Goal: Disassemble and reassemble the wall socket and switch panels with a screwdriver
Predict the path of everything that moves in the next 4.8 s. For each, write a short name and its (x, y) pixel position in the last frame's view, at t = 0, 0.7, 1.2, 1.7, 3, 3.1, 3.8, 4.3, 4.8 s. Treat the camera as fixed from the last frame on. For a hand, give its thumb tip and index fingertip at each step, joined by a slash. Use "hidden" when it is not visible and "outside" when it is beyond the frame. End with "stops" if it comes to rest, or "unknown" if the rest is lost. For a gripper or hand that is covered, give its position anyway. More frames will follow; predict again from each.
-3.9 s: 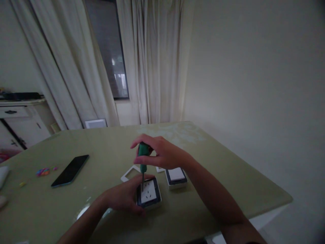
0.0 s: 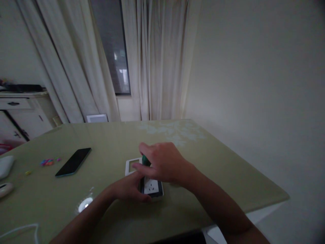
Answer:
left hand: (148, 201)/(154, 180) (148, 202)/(156, 178) (147, 202)/(157, 177) (148, 202)/(158, 176) (145, 194)/(153, 171) (144, 181)/(151, 171) (146, 179)/(146, 174) (144, 174)/(148, 176) (145, 181)/(148, 172)
right hand: (137, 161)/(142, 157) (137, 157)/(140, 155) (137, 158)/(138, 156) (137, 155)/(138, 153) (140, 153)/(130, 153) (140, 154)/(129, 153) (134, 161)/(130, 147) stops

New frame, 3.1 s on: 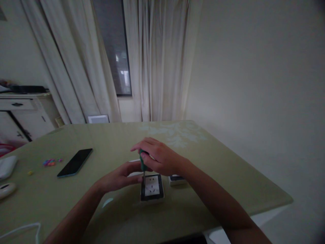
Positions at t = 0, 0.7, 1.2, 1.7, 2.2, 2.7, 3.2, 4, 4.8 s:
green-handled screwdriver: (143, 165) (146, 164) (146, 166) (146, 167) (146, 166) (145, 166) (146, 165) (147, 164) (158, 158)
left hand: (145, 183)/(152, 172) (147, 181)/(148, 175) (145, 175)/(149, 177) (146, 183)/(149, 173) (146, 180)/(148, 174) (146, 180)/(147, 173) (147, 180)/(148, 177) (149, 179)/(147, 171) (158, 202)/(162, 177)
right hand: (141, 155)/(131, 154) (135, 162)/(132, 148) (136, 161)/(131, 149) (136, 162)/(131, 150) (137, 162)/(131, 149) (136, 162)/(130, 150) (136, 164)/(130, 150) (137, 158)/(131, 145) (147, 152)/(142, 141)

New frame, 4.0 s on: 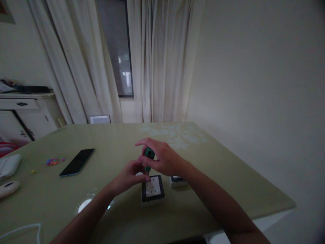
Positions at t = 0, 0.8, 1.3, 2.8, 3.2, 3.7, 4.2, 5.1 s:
green-handled screwdriver: (148, 165) (160, 159) (159, 159) (163, 151) (162, 152) (159, 165) (163, 166) (161, 167)
wall socket panel with dark back: (153, 188) (154, 188) (152, 187) (144, 165) (127, 155) (129, 155) (137, 153) (134, 153)
left hand: (151, 180)/(148, 172) (159, 204)/(163, 178) (156, 202)/(161, 176) (144, 165)/(147, 152) (123, 151)/(133, 146) (126, 152)/(131, 143) (135, 150)/(139, 141) (130, 151)/(132, 143)
right hand: (140, 158)/(134, 146) (149, 153)/(144, 142) (148, 154)/(143, 142) (155, 142)/(153, 130) (153, 144)/(150, 132) (146, 146)/(141, 145) (141, 148)/(145, 153) (140, 156)/(144, 159)

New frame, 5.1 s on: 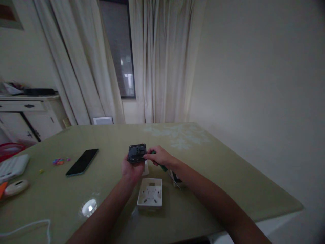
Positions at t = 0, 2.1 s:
wall socket panel with dark back: (137, 153) (141, 144)
left hand: (133, 151)/(135, 143) (130, 145)/(132, 145)
right hand: (142, 157)/(147, 159) (144, 147)/(151, 151)

